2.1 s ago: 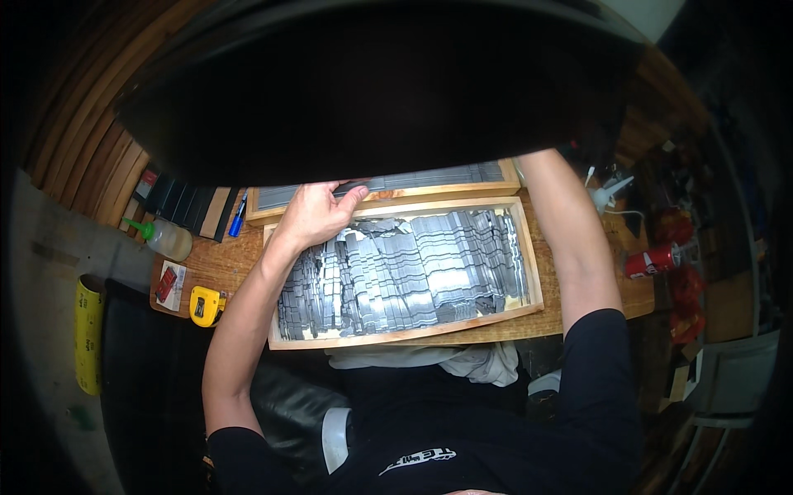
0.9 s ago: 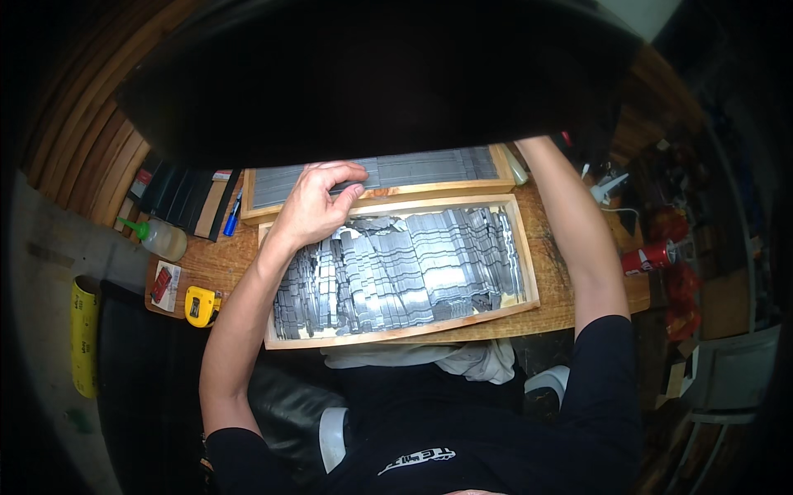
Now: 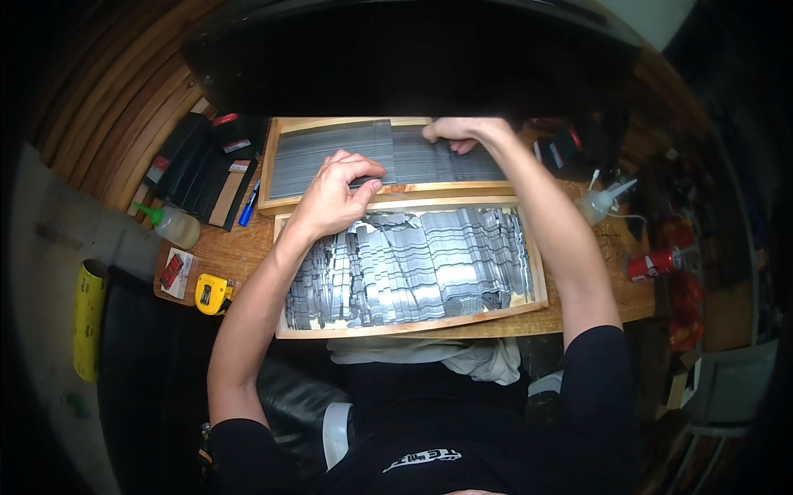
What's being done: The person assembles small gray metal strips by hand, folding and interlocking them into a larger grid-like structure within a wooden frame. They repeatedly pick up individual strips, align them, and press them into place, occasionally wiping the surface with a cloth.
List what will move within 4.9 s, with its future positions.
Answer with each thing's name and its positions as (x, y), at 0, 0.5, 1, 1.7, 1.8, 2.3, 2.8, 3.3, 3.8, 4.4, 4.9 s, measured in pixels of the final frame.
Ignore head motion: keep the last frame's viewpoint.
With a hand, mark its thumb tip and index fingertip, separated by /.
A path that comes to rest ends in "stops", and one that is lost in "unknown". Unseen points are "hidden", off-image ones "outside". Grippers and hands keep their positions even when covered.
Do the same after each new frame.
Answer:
left hand: (377, 183)/(381, 174) (378, 183)/(385, 174) (391, 189)/(399, 174) (393, 194)/(392, 173) (393, 193)/(391, 173) (324, 255)/(323, 234) (579, 278)/(578, 265) (581, 314)/(587, 295) (413, 219)/(417, 186) (335, 316)/(328, 302) (338, 318)/(329, 304)
right hand: (429, 139)/(445, 137) (397, 144)/(415, 140) (398, 140)/(410, 140) (341, 136)/(346, 144) (331, 135)/(336, 144) (423, 266)/(431, 270) (422, 269)/(421, 253) (424, 262)/(426, 247) (417, 244)/(419, 234) (347, 227)/(335, 223) (331, 237)/(322, 236)

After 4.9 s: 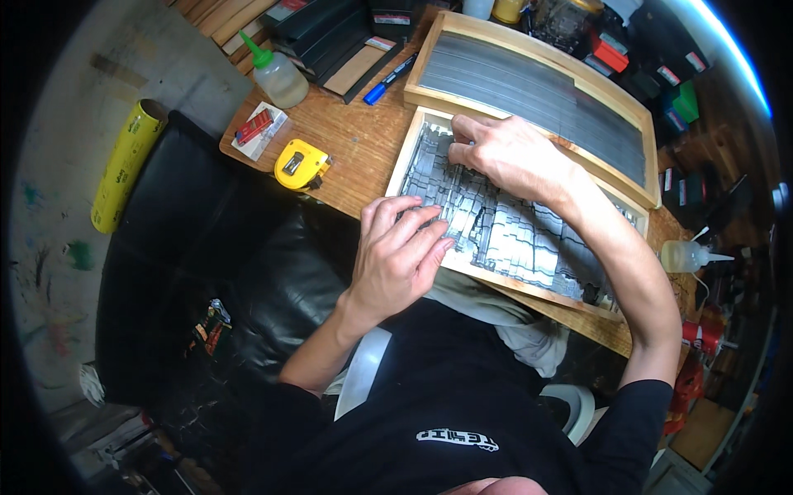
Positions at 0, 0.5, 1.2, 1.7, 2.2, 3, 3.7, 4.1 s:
left hand: (446, 245)/(444, 225) (445, 244)/(441, 221) (451, 254)/(448, 231) (447, 251)/(446, 231) (444, 252)/(441, 233) (426, 262)/(427, 236) (403, 203)/(391, 180) (412, 215)/(401, 185)
right hand: (469, 156)/(457, 150) (481, 150)/(474, 139) (486, 152)/(471, 142) (482, 149)/(477, 149) (456, 156)/(465, 158) (448, 279)/(455, 256) (504, 195)/(495, 191) (497, 191)/(489, 187)

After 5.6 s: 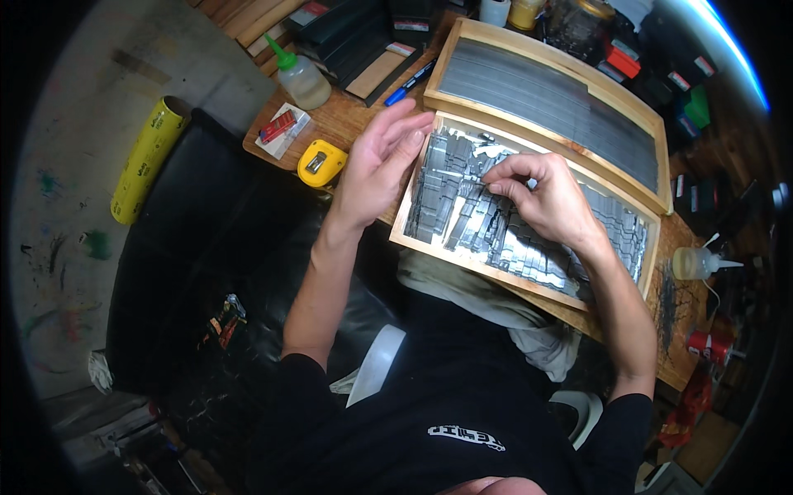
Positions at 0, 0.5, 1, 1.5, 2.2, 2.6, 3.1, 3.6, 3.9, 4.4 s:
bundle of thin gray metal strips: hidden (418, 186) (456, 308) (503, 343) (511, 344) (511, 343) (507, 345) (510, 340) (513, 338) (504, 340)
left hand: (421, 134)/(416, 102) (432, 152)/(445, 171) (441, 271)/(468, 252) (503, 313)/(518, 303) (520, 315)/(533, 310) (516, 315)/(530, 308) (512, 315)/(529, 308) (511, 313)/(526, 308) (507, 310)/(522, 305) (505, 310)/(522, 305)
right hand: (494, 186)/(486, 180) (511, 196)/(502, 185) (501, 317)/(502, 305) (516, 387)/(519, 371) (519, 384)/(520, 375) (519, 387)/(522, 376) (514, 389)/(516, 378) (523, 383)/(524, 375) (523, 383)/(524, 374) (509, 387)/(510, 377)

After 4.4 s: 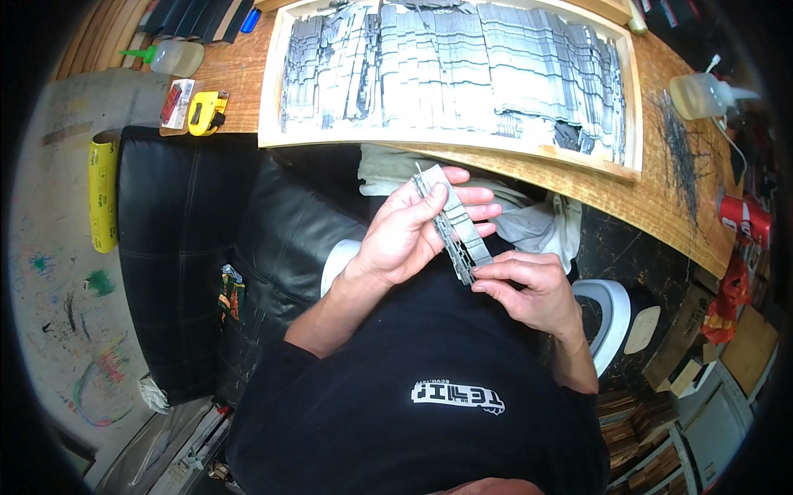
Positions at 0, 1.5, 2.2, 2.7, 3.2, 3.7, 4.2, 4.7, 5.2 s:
bundle of thin gray metal strips: (454, 224) (459, 223) (453, 217) (451, 221) (450, 218) (450, 216) (447, 209) (449, 221) (477, 241)
left hand: (438, 183)/(466, 174) (433, 183)/(458, 173) (436, 189)/(453, 173) (427, 179)/(454, 172) (423, 177)/(451, 170) (423, 177)/(453, 170) (426, 181)/(450, 171) (434, 189)/(455, 168) (461, 199)/(499, 182)
right hand: (481, 285)/(478, 272) (484, 287)/(481, 273) (478, 274)/(483, 261) (471, 292)/(471, 274) (469, 290)/(466, 270) (472, 283)/(468, 269) (464, 274)/(464, 257) (472, 296)/(469, 276) (481, 314)/(482, 297)

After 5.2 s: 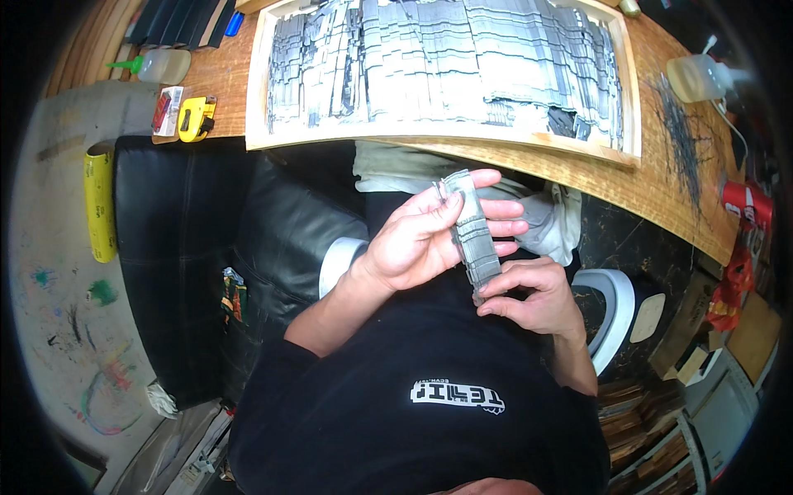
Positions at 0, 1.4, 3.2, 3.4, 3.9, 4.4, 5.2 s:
bundle of thin gray metal strips: (472, 235) (465, 212) (421, 209) (423, 218) (418, 208) (422, 216) (405, 195)
left hand: (454, 193)/(493, 174) (393, 202)/(408, 184) (380, 181)/(406, 165) (388, 183)/(414, 167) (391, 183)/(414, 164) (404, 192)/(440, 169) (399, 182)/(424, 176)
right hand: (480, 309)/(481, 292) (485, 271)/(483, 263) (447, 265)/(443, 260) (454, 274)/(447, 266) (445, 272)/(443, 260) (452, 285)/(446, 271) (426, 229)/(432, 218)

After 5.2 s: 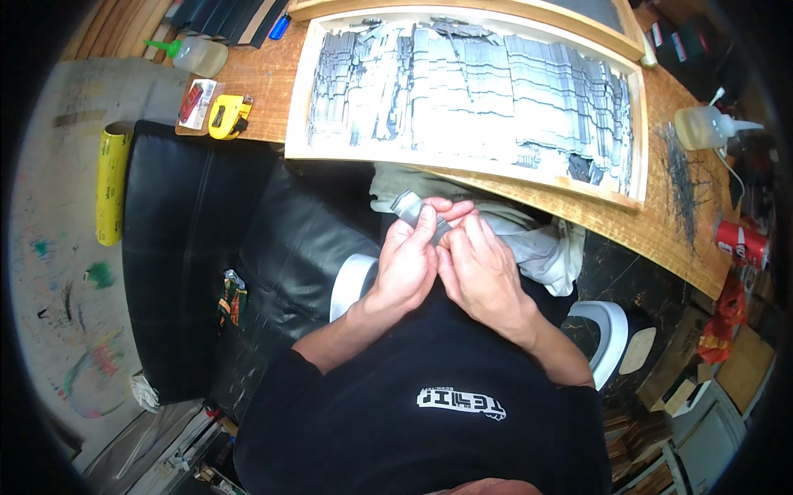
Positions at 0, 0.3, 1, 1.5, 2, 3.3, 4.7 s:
bundle of thin gray metal strips: (428, 220) (426, 223) (427, 235) (472, 257) (531, 272) (525, 283) (520, 288)
left hand: (424, 208)/(447, 204) (416, 199)/(439, 196) (421, 205)/(439, 199) (478, 231)/(501, 227) (541, 252)/(548, 259) (541, 273)/(548, 250) (535, 278)/(539, 269)
right hand: (444, 254)/(451, 244) (452, 261)/(462, 250) (604, 3)/(622, 16) (507, 331)/(512, 307) (496, 329)/(501, 315) (663, 302)/(631, 274) (661, 302)/(627, 277)

